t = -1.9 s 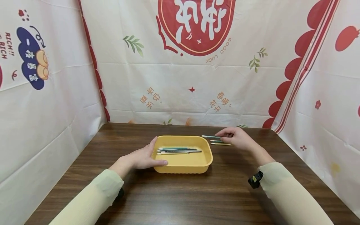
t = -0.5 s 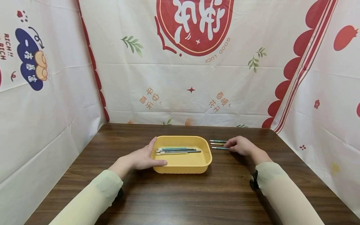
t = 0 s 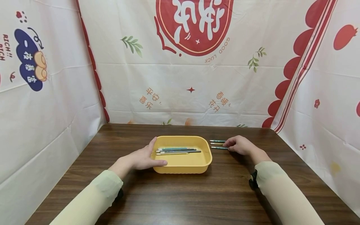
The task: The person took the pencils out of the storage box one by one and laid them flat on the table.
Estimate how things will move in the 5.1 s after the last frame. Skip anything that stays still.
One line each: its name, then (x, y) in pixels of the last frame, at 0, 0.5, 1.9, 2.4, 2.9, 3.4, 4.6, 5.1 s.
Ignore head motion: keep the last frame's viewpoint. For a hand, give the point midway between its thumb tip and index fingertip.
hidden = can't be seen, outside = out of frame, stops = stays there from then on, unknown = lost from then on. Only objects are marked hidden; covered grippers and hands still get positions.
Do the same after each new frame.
right hand: (232, 148) (229, 142) (183, 145) (180, 152) (181, 155) stops

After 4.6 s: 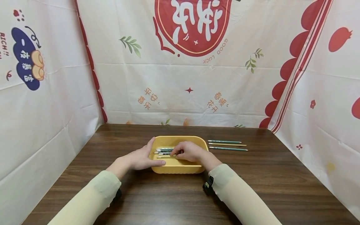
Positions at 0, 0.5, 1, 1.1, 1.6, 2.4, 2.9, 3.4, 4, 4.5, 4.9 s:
yellow pencil: (175, 156) (177, 155) (177, 153) (177, 153) (177, 150) (187, 144) (201, 140) (218, 139) (231, 144) (234, 152) (233, 153)
right hand: (179, 157) (181, 155) (178, 154) (178, 154) (178, 151) (187, 144) (201, 141) (218, 138) (234, 144) (233, 152) (232, 153)

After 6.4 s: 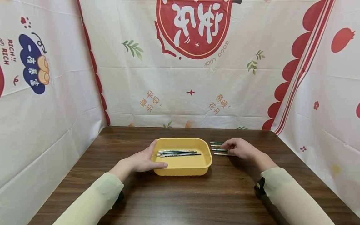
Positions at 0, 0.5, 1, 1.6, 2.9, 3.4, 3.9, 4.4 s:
right hand: (230, 150) (218, 141) (197, 144) (183, 148) (183, 157) stops

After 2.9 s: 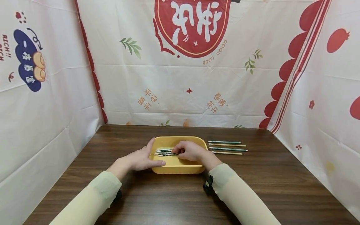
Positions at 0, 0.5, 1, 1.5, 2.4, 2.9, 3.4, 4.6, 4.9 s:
dark blue pencil: (179, 154) (178, 156) (179, 156) (179, 156) (180, 149) (188, 146) (206, 144) (232, 154) (235, 157)
right hand: (181, 155) (180, 157) (181, 157) (181, 157) (179, 150) (188, 147) (207, 144) (235, 154) (234, 157)

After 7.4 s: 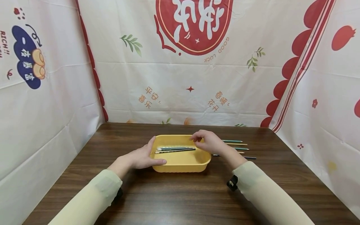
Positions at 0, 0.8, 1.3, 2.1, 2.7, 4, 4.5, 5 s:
dark blue pencil: (175, 151) (175, 151) (175, 151) (176, 153) (176, 153) (181, 142) (198, 143) (222, 143)
right hand: (199, 142) (181, 148) (181, 153) (181, 153) (180, 153) (185, 143) (202, 144) (225, 144)

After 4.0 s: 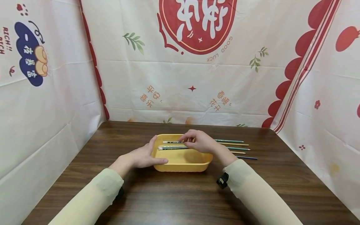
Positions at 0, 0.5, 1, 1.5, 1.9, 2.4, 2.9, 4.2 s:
dark blue pencil: (183, 142) (200, 143) (224, 143) (236, 153) (237, 159) stops
right hand: (187, 143) (204, 144) (227, 144) (239, 153) (239, 159) (239, 161) (238, 161) (220, 150)

